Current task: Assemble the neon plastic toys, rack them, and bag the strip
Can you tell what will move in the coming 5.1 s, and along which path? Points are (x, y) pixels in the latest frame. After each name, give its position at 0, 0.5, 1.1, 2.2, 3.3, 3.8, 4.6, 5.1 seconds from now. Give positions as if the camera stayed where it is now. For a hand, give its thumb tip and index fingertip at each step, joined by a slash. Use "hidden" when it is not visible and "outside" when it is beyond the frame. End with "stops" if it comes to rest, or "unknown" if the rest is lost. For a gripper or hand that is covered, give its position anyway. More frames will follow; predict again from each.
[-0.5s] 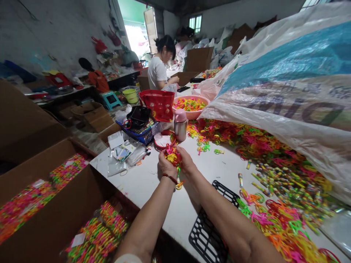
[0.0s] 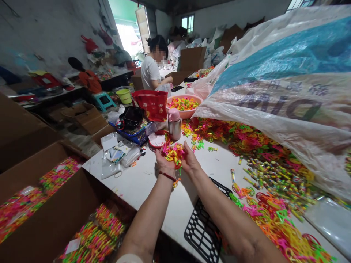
large handful of neon toys: (174, 153) (179, 154) (183, 147) hidden hidden hidden hidden hidden
small handful of neon toys: hidden hidden hidden (178, 175) (184, 150) hidden hidden hidden
left hand: (157, 147)/(167, 142) (165, 145)/(170, 143) (183, 151)/(181, 141) (178, 203)/(165, 172) (162, 151)/(163, 152) (167, 152)/(167, 154) (168, 153)/(168, 151) (170, 154)/(170, 154)
right hand: (181, 141)/(177, 144) (186, 143)/(184, 144) (179, 146)/(181, 141) (179, 139)/(178, 128) (179, 150)/(179, 150) (189, 81)/(187, 86) (173, 150)/(172, 148) (184, 153)/(185, 150)

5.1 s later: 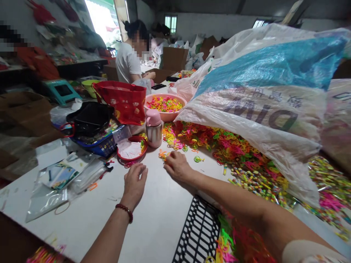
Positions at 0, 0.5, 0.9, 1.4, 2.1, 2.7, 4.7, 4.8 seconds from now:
bunch of neon toy pieces: (175, 157) (172, 164) (170, 169) (153, 172) (171, 165) (175, 166) hidden hidden
pink and green toy pieces: hidden hidden hidden hidden hidden (152, 179) hidden (179, 188)
left hand: (146, 169)/(147, 168) (151, 173)/(151, 163) (141, 167)/(144, 163) (144, 169)/(143, 162) (150, 171)/(149, 171) (146, 174)/(148, 165) unknown

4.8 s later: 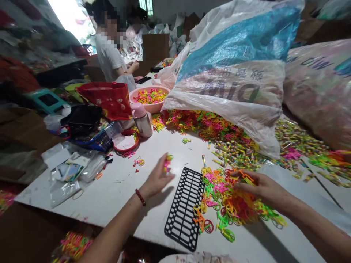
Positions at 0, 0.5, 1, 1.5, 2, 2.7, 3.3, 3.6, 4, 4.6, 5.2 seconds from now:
black plastic rack: (185, 208) (185, 208) (185, 208) (185, 208) (185, 208) (191, 198) (179, 194) (169, 188) (169, 191) (150, 196) (150, 196)
green neon toy piece: (186, 140) (186, 140) (186, 141) (172, 120) hidden hidden hidden hidden hidden hidden hidden
pile of neon toy pieces: (237, 199) (223, 195) (223, 195) (223, 195) (223, 195) (243, 204) (251, 202) (254, 207) (259, 212) stops
pink and yellow toy: hidden hidden hidden hidden hidden outside outside outside outside (193, 193) (186, 242)
left hand: (173, 172)/(170, 157) (136, 156)/(137, 158) (117, 154)/(119, 153) (121, 159)/(120, 159) (124, 160)/(124, 160) (192, 228)/(192, 201) (187, 215)/(177, 194) (178, 208)/(169, 194) (173, 182)/(167, 174) (169, 166)/(167, 162) (163, 175)/(163, 178)
right hand: (234, 182)/(231, 178) (191, 172)/(192, 171) (189, 142)/(187, 142) (161, 108)/(164, 111) (177, 119)/(178, 121) (223, 247)/(215, 226) (217, 209)/(210, 199) (241, 213)/(234, 201) (284, 239)/(277, 225) (224, 176)/(221, 174) (214, 198)/(215, 194)

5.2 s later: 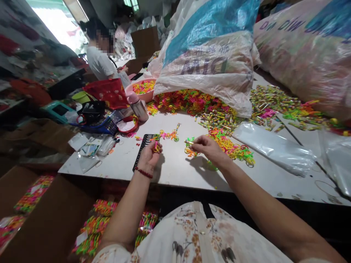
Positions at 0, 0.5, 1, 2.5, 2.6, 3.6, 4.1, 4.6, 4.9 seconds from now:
pink and yellow toy: (157, 148) (187, 170) (191, 169) (193, 164) (193, 164) hidden hidden hidden hidden
small yellow-green stick: (192, 146) (197, 165) (194, 165) hidden hidden hidden hidden hidden hidden
orange and green toy: (174, 135) (174, 135) (174, 135) (174, 135) (175, 135) (175, 156) (181, 161) stops
left hand: (155, 140)/(156, 142) (185, 158)/(183, 159) (188, 159)/(189, 165) (182, 137)/(178, 134) (179, 139)/(178, 136) (177, 151)/(176, 150) (180, 153)/(180, 158) stops
right hand: (190, 145)/(192, 144) (199, 165)/(200, 165) (198, 167)/(194, 164) (192, 146)/(189, 148) (185, 136)/(184, 137) (187, 154)/(189, 155) (189, 156)/(188, 154) (185, 161)/(184, 165) (186, 161)/(183, 161)

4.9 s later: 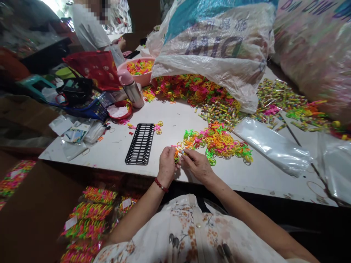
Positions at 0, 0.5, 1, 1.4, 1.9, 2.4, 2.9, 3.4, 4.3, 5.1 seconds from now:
pile of neon toy pieces: (219, 143) (219, 143) (219, 143) (219, 143) (219, 143) (219, 143) (219, 143) (219, 143) (219, 143) (239, 143)
pink and yellow toy: (159, 128) (159, 128) (162, 128) (164, 128) (155, 129) (170, 143) (175, 148) (179, 150) (182, 151) (161, 148)
right hand: (183, 156)/(179, 155) (183, 158)/(178, 157) (198, 139)/(197, 143) (209, 122)/(211, 121) (202, 119)/(200, 114) (190, 123)/(191, 122) (181, 148)/(177, 148) (184, 149)/(179, 147) (182, 154)/(178, 157) (219, 144)/(217, 142)

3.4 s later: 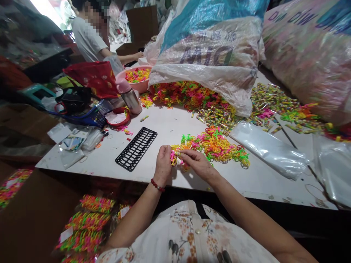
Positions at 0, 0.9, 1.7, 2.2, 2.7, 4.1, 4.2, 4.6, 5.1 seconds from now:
pile of neon toy pieces: (217, 147) (217, 147) (232, 148) (245, 154) stops
pink and yellow toy: (174, 156) (176, 158) (153, 156) stops
orange toy with red wheel: hidden hidden hidden hidden (191, 142) (188, 152) (188, 152) (187, 153) hidden
left hand: (170, 145)/(171, 151) (173, 148)/(173, 156) (186, 161)/(182, 152) (175, 155)/(178, 147) (188, 145)/(189, 148) (183, 148)/(185, 151) (183, 147)/(185, 150) (183, 147)/(185, 152) (189, 133)/(187, 132)
right hand: (180, 154)/(176, 153) (178, 160)/(174, 162) (216, 149)/(213, 146) (219, 144)/(217, 143) (205, 126)/(208, 124) (193, 158)/(190, 156) (192, 157)/(189, 155) (191, 156)/(187, 157) (193, 127)/(194, 127)

